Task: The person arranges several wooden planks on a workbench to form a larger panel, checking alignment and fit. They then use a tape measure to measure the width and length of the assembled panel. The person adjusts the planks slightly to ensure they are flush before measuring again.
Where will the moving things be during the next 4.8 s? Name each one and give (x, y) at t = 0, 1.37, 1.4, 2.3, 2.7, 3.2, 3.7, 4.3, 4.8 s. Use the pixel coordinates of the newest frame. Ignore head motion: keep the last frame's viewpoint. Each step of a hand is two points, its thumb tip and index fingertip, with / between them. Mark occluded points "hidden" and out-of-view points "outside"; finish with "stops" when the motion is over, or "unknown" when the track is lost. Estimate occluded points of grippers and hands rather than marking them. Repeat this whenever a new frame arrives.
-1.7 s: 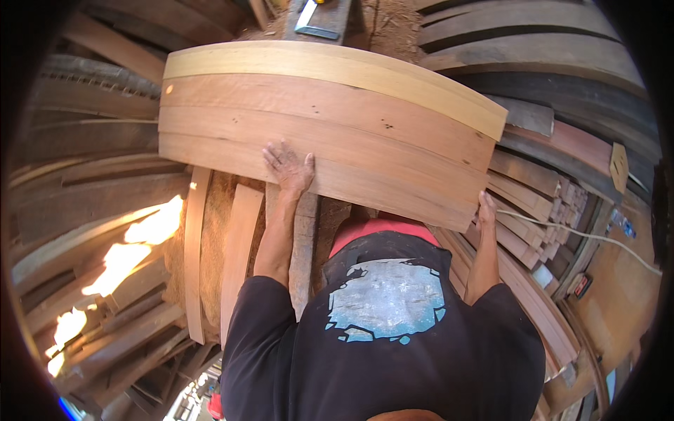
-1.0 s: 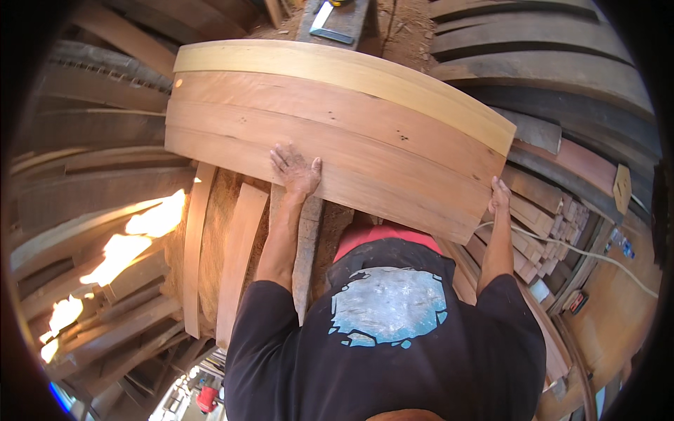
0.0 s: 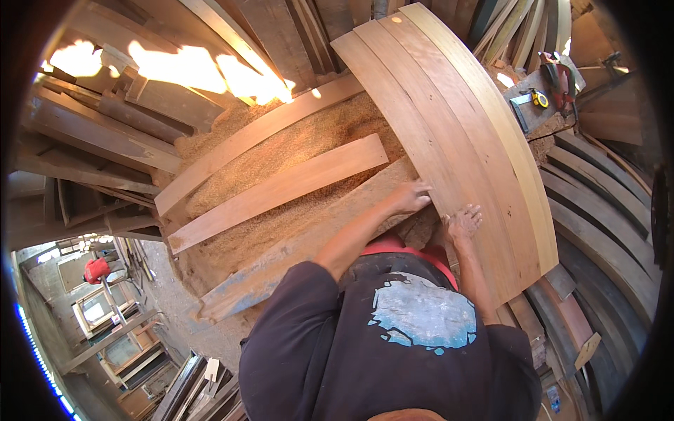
reddish wooden plank: (276, 189) (297, 200) (295, 198) (293, 198) (299, 193) (293, 245) (292, 251) (336, 205) (338, 212)
left hand: (426, 204)/(431, 183) (278, 217)/(281, 209) (280, 218)/(282, 210) (265, 220)/(273, 203) (247, 231)/(256, 214) (213, 253)/(216, 246) (212, 248)/(215, 247) (283, 219)/(295, 209) (269, 218)/(281, 211)
right hand: (446, 218)/(473, 205) (377, 202)/(369, 185) (379, 205)/(370, 187) (368, 238)/(351, 215) (384, 218)/(382, 193) (266, 384)/(218, 338) (250, 385)/(195, 349) (477, 194)/(473, 194) (497, 230)/(494, 229)

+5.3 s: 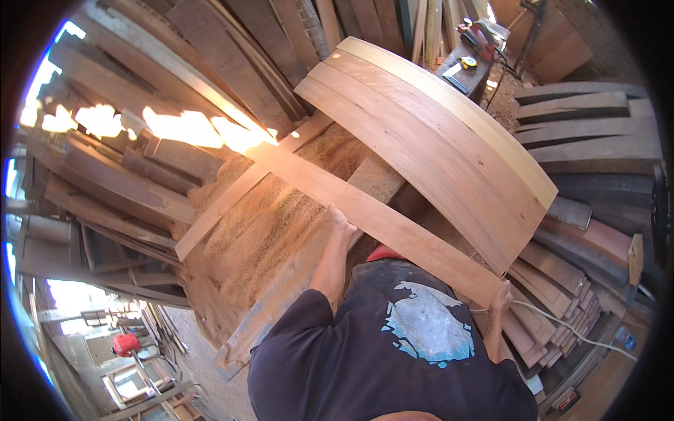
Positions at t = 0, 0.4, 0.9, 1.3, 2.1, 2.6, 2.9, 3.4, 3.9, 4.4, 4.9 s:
reddish wooden plank: (363, 213) (381, 201) (388, 198) (380, 192) (376, 191) (366, 174) (367, 170) (364, 171) (371, 177) stops
left hand: (330, 201)/(347, 193) (360, 195)/(357, 206) (343, 166)/(341, 174) (346, 166)/(337, 167) (384, 172)/(366, 151) (340, 155)/(337, 165) (342, 154)/(343, 159) (342, 155)/(345, 159) (340, 153)/(339, 155) (343, 154)/(346, 156) (346, 155)/(349, 156)
right hand: (508, 281)/(499, 284) (490, 296)/(486, 298) (489, 281)/(494, 279) (498, 279)/(495, 277) (499, 287)/(496, 287) (448, 241)/(474, 229) (447, 247)/(474, 233) (431, 248)/(460, 223) (428, 249)/(452, 230) (420, 246)/(446, 224) (425, 246)/(449, 223)

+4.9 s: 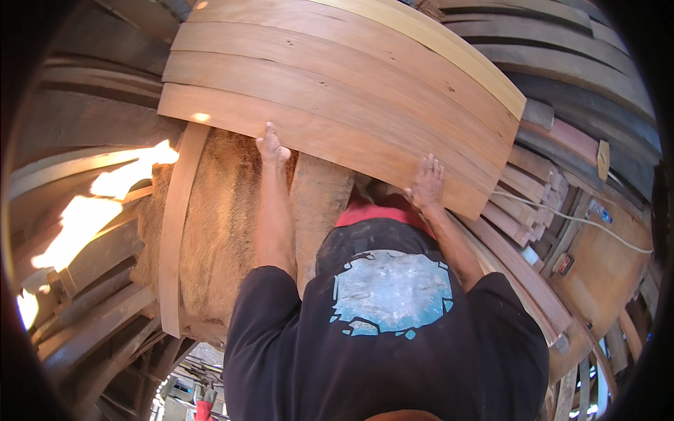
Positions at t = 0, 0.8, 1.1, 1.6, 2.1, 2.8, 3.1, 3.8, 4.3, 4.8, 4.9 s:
reddish wooden plank: (322, 139) (313, 129) (315, 128) (313, 131) (320, 110) stops
long reddish wooden plank: (174, 208) (174, 208) (174, 208) (174, 208) (174, 208) (172, 222) (171, 219) (170, 229) (163, 336) (216, 348) (229, 328)
left hand: (272, 121)/(274, 119) (274, 119)/(259, 124) (273, 120)/(261, 122) (264, 123)/(261, 119) (178, 194)/(193, 187) (173, 228)/(183, 223) (171, 226)/(180, 219) (179, 234)/(181, 234) (180, 353)/(172, 345) (197, 358)/(203, 360) (200, 344)/(207, 346)
right hand: (408, 192)/(427, 160) (404, 189)/(423, 155) (404, 188)/(424, 155) (400, 188)/(419, 156) (385, 192)/(399, 164) (390, 179)/(407, 170) (385, 175)/(405, 174) (382, 169)/(405, 169) (328, 131)/(335, 115) (334, 74)/(331, 67) (355, 66)/(344, 56)

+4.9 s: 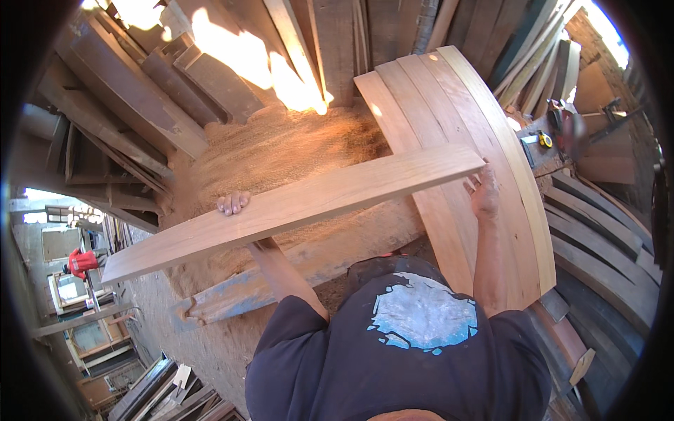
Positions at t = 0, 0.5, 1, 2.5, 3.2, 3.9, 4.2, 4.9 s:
long reddish wooden plank: (286, 206) (341, 225) (383, 227) (362, 275) (350, 281) (357, 280) (364, 278) (296, 410)
left hand: (216, 204)/(221, 210) (288, 189)/(297, 172) (350, 227)/(370, 216) (355, 235)/(366, 226) (308, 270)/(333, 246) (306, 240)/(319, 232) (328, 252)/(340, 242) (281, 321)/(290, 307)
right hand: (488, 166)/(482, 160) (541, 248)/(540, 222) (523, 286)/(525, 267) (514, 317)/(513, 298) (488, 333)/(488, 317) (464, 320)/(463, 301) (467, 312)/(469, 292) outside

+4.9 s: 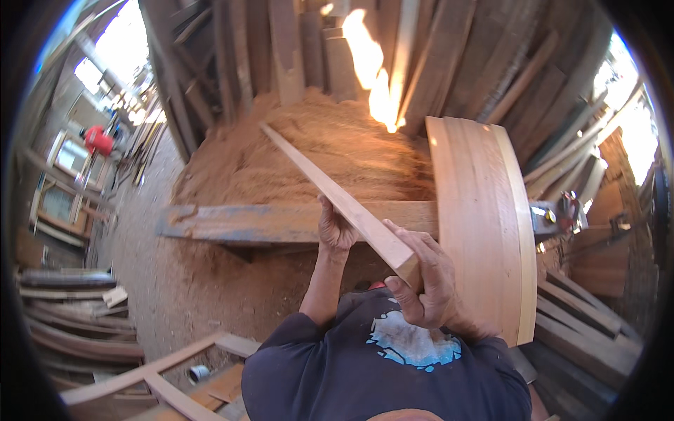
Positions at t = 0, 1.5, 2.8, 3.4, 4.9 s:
long reddish wooden plank: (342, 202) (263, 214) (284, 207) (304, 226) (313, 224)
left hand: (319, 202)/(337, 190) (256, 208)/(284, 202) (284, 215)/(301, 210) (341, 259)/(340, 254) (368, 293)/(361, 272)
right hand: (388, 281)/(399, 229) (302, 274)/(269, 247) (327, 267)/(326, 235) (389, 298)/(381, 285) (381, 291)/(383, 296)

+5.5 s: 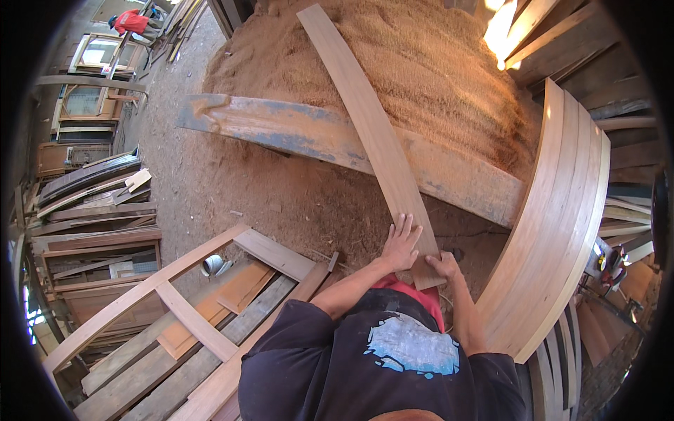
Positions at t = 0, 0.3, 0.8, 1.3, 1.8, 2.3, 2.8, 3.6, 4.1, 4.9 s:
long reddish wooden plank: (375, 133) (376, 135) (364, 143) (352, 152) (341, 154) (402, 151) (476, 187) (481, 209) (490, 203) (495, 195)
right hand: (427, 259)/(430, 256) (426, 264)/(434, 262) (410, 274)/(423, 262) (423, 264)/(437, 254) (414, 276)/(427, 270) (428, 309)/(440, 307) (415, 320)/(425, 315) (423, 330)/(423, 324) (431, 336)/(433, 330) (432, 334)/(428, 332)

